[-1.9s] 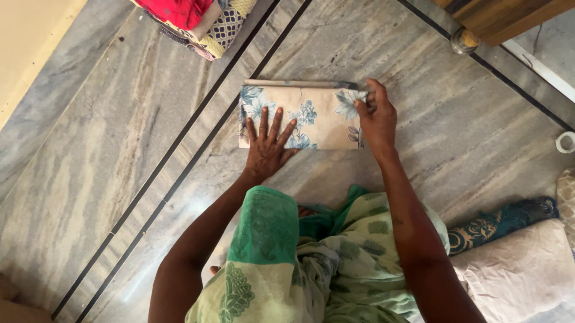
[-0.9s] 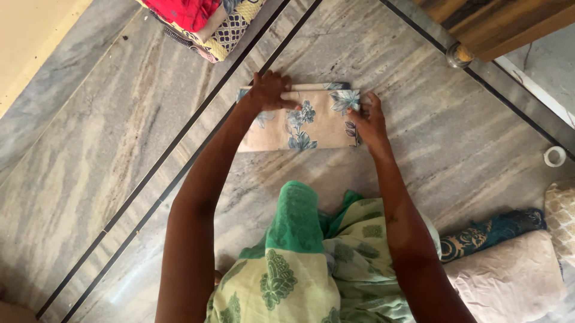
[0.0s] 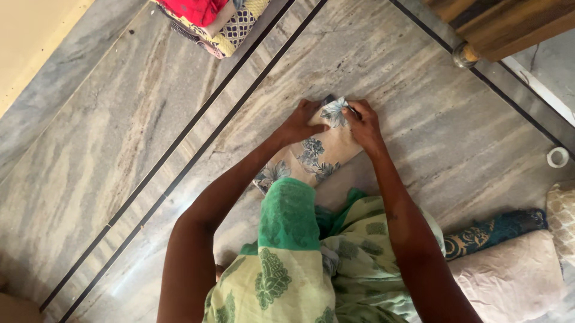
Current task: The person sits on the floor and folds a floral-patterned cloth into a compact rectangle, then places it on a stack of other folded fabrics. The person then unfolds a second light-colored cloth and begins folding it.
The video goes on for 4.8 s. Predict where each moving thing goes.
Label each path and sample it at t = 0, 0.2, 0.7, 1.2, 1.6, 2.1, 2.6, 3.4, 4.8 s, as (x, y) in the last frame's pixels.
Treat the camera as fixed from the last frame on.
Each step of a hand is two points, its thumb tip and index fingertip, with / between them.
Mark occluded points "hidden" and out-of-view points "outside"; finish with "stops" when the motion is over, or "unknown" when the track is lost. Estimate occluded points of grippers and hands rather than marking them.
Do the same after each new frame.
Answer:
beige cloth with blue floral print: (311, 151) (310, 151) (309, 152) (308, 156) (310, 156) (317, 153) (319, 101) (298, 117) (294, 119)
left hand: (326, 129)/(319, 102) (326, 124)/(317, 100) (325, 107)/(328, 107) (323, 106)/(325, 108) (336, 109)/(337, 105) (285, 170)/(282, 148) (254, 111)/(254, 100) (285, 159)/(279, 134) (273, 145)/(255, 117)
right hand: (344, 112)/(345, 105) (339, 112)/(340, 103) (336, 112)/(333, 101) (335, 119)/(331, 107) (338, 118)/(342, 96) (347, 107)/(345, 103) (390, 103)/(394, 98) (359, 112)/(365, 101) (315, 121)/(326, 96)

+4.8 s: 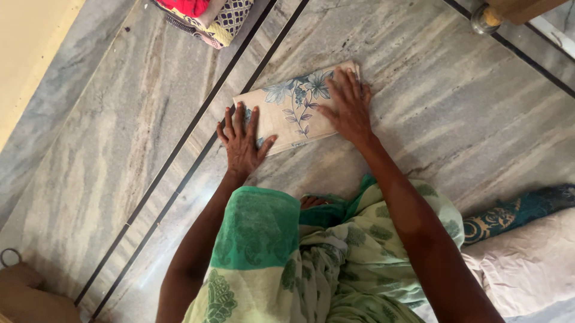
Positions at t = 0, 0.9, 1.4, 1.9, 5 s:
beige cloth with blue floral print: (297, 107) (260, 136) (240, 133) (223, 141) outside
left hand: (276, 137)/(256, 108) (283, 165)/(303, 164) (257, 147)/(272, 140) (234, 157)/(234, 142) outside
right hand: (320, 107)/(331, 78) (318, 116)/(320, 113) (304, 127)/(303, 127) (314, 121)/(313, 117) (325, 67)/(319, 55)

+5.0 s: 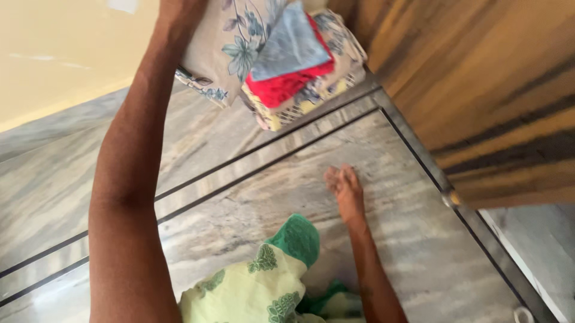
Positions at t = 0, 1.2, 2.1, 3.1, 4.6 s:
beige cloth with blue floral print: (229, 43) (205, 27) (283, 60) (290, 68) (245, 54)
folded light blue and red cloths: (289, 52) (286, 105) (326, 197) (322, 207) (330, 199)
left hand: outside outside/(176, 9) (276, 27)/(266, 28) (296, 45)/(285, 37) (314, 187)/(314, 157)
right hand: (345, 176)/(343, 166) (313, 152)/(310, 138) (350, 215)/(344, 210) (345, 217)/(339, 211) (347, 209)/(357, 192)

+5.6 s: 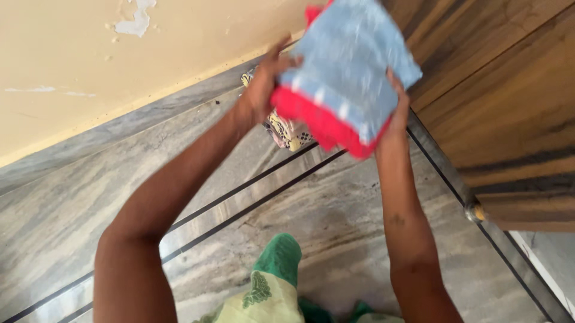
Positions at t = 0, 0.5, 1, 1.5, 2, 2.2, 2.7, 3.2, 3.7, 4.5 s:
folded light blue and red cloths: (346, 74) (320, 44) (325, 51) (314, 61) stops
pale pinkish-beige garment: hidden hidden hidden hidden outside outside outside outside outside (432, 247)
left hand: (297, 64)/(291, 41) (292, 85)/(274, 54) (299, 87)/(274, 43) (331, 101)/(349, 61) (335, 139)/(347, 103) (349, 202)/(371, 181) (381, 306)/(403, 268) outside/(347, 294) outside/(340, 293) (399, 243)/(421, 217)
right hand: (391, 76)/(372, 66) (345, 59)/(345, 59) (359, 60)/(352, 69) (349, 226)/(345, 221) (348, 209)/(347, 203) (366, 217)/(368, 211) outside outside outside (367, 249)/(367, 244)

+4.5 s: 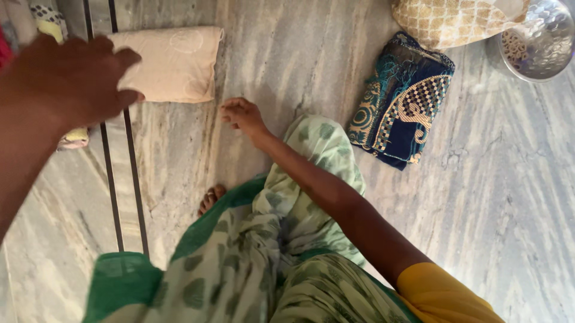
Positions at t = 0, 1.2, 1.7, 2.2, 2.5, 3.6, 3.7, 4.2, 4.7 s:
pale pinkish-beige garment: (166, 66) (121, 44) (149, 74) (185, 85) (171, 82) (209, 60) (206, 59) (188, 76) (176, 87)
left hand: (138, 100)/(127, 61) (125, 153)/(121, 140) (133, 160)/(130, 148) (165, 148)/(163, 141) (182, 146)/(193, 128) (184, 116)/(195, 105) (174, 119)/(185, 108) (111, 159)/(122, 147) (88, 169)/(97, 156)
right hand: (227, 110)/(227, 106) (190, 90)/(179, 64) (217, 37)/(216, 39) (255, 66)/(256, 60) (235, 85)/(234, 55) (300, 27)/(313, 19) (283, 34)/(292, 21) (244, 81)/(241, 63) (243, 77)/(245, 65)

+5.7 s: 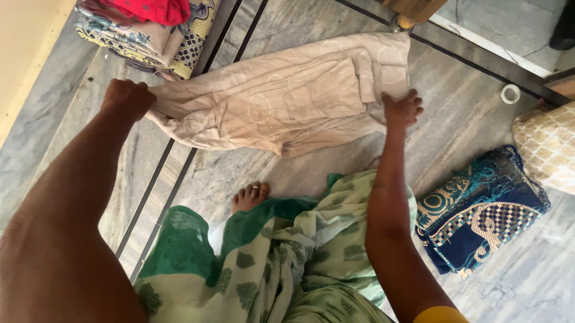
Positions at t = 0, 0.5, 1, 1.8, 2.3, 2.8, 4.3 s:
pale pinkish-beige garment: (292, 97) (322, 104) (327, 110) (319, 106) (316, 105) (315, 106) (325, 107)
left hand: (140, 107)/(146, 106) (164, 106)/(175, 101) (207, 119)/(217, 107) (224, 133)/(224, 126) (226, 134)/(232, 121) (215, 139)/(221, 124) (205, 145)/(211, 131)
right hand: (386, 96)/(414, 91) (446, 93)/(469, 93) (362, 102)/(364, 93) (410, 105)/(433, 91) (345, 125)/(349, 103) (342, 120)/(343, 105) (469, 99)/(493, 99)

